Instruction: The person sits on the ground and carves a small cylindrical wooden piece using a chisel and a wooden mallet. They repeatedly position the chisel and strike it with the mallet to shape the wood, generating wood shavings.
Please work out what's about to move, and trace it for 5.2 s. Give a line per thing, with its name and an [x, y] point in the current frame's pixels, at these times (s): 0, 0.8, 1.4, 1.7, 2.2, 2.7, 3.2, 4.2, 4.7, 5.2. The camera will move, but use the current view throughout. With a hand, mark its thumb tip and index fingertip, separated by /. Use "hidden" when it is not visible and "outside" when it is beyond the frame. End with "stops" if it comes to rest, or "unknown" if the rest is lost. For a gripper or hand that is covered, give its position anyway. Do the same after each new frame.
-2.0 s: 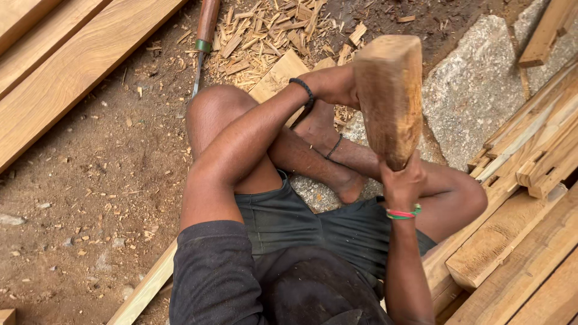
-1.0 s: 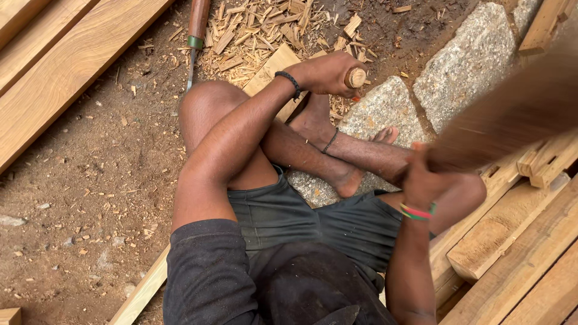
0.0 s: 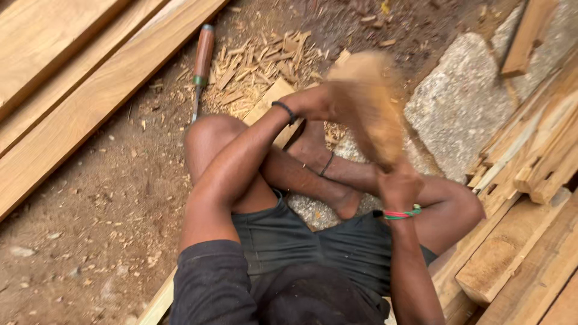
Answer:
wooden mallet: [370, 113] [368, 107] [404, 115] [316, 145] [415, 138] [400, 128] [375, 132] [430, 127] [408, 106] [401, 92]
chisel with round pale-topped wooden handle: [339, 99] [330, 102] [326, 103] [315, 87] [294, 58] [313, 70] [330, 91] [335, 88] [336, 93] [329, 100]
left hand: [347, 123]/[351, 104] [335, 122]/[336, 105] [334, 121]/[334, 111] [331, 108]/[326, 101] [316, 69]/[300, 66] [331, 85]/[322, 81] [340, 107]/[338, 94] [341, 106]/[340, 89] [338, 111]/[344, 96] [331, 117]/[338, 95]
right hand: [383, 158]/[401, 153] [378, 155]/[395, 150] [371, 161]/[391, 152] [343, 181]/[354, 169] [360, 168]/[371, 158] [357, 164]/[359, 165] [339, 171]/[347, 170] [370, 169]/[383, 164] [363, 144]/[412, 130] [368, 141]/[418, 117]

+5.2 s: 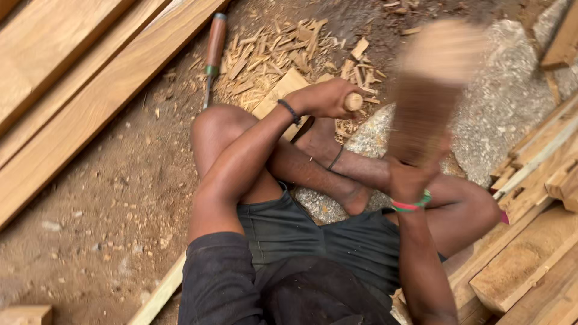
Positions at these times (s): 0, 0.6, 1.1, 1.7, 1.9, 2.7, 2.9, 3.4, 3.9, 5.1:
wooden mallet: [427, 99] [448, 115] [441, 130] [358, 85] [386, 94] [348, 108] [357, 97] [379, 97] [409, 115] [467, 108]
chisel with round pale-topped wooden handle: [351, 103] [339, 98] [337, 101] [326, 100] [328, 98] [314, 103] [312, 104] [298, 79] [317, 85] [344, 101]
left hand: [352, 121]/[361, 97] [350, 115]/[346, 103] [345, 118]/[343, 105] [331, 114]/[338, 96] [336, 112]/[338, 98] [311, 120]/[311, 113] [317, 118]/[326, 102] [321, 100]/[311, 93] [332, 102]/[321, 95] [347, 116]/[350, 100]
right hand: [390, 149]/[443, 128] [395, 159]/[445, 142] [386, 169]/[434, 154] [376, 138]/[416, 103] [379, 145]/[430, 115] [368, 154]/[399, 116] [367, 150]/[410, 115] [373, 152]/[417, 121] [382, 160]/[425, 137] [394, 162]/[441, 149]

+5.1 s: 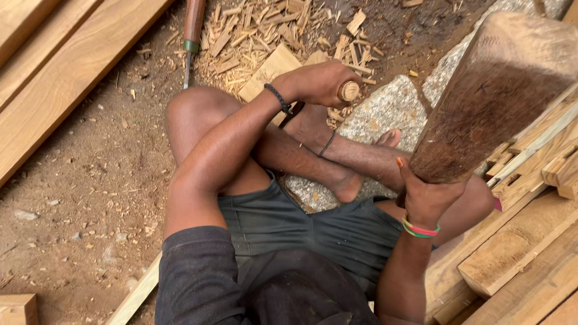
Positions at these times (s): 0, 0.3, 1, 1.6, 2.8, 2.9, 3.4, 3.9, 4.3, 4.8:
wooden mallet: [483, 104] [472, 107] [382, 92] [415, 81] [403, 84] [383, 84] [395, 86] stops
chisel with round pale-topped wooden handle: [348, 91] [347, 88] [340, 84] [335, 81] [283, 44] [290, 53] [322, 65] [298, 34] [338, 78] [352, 87]
left hand: [350, 107]/[354, 90] [352, 106]/[358, 85] [348, 109]/[355, 81] [339, 102]/[342, 87] [306, 53]/[292, 46] [310, 65]/[296, 58] [328, 77]/[331, 61] [331, 45]/[315, 43] [354, 100]/[342, 88] [364, 108]/[362, 82]
right hand: [400, 160]/[451, 147] [394, 160]/[454, 147] [378, 152]/[432, 116] [395, 136]/[459, 109] [403, 125]/[425, 100] [389, 117]/[407, 99] [424, 115]/[432, 108] [410, 124]/[416, 115] [401, 125]/[407, 119] [396, 125]/[402, 118]

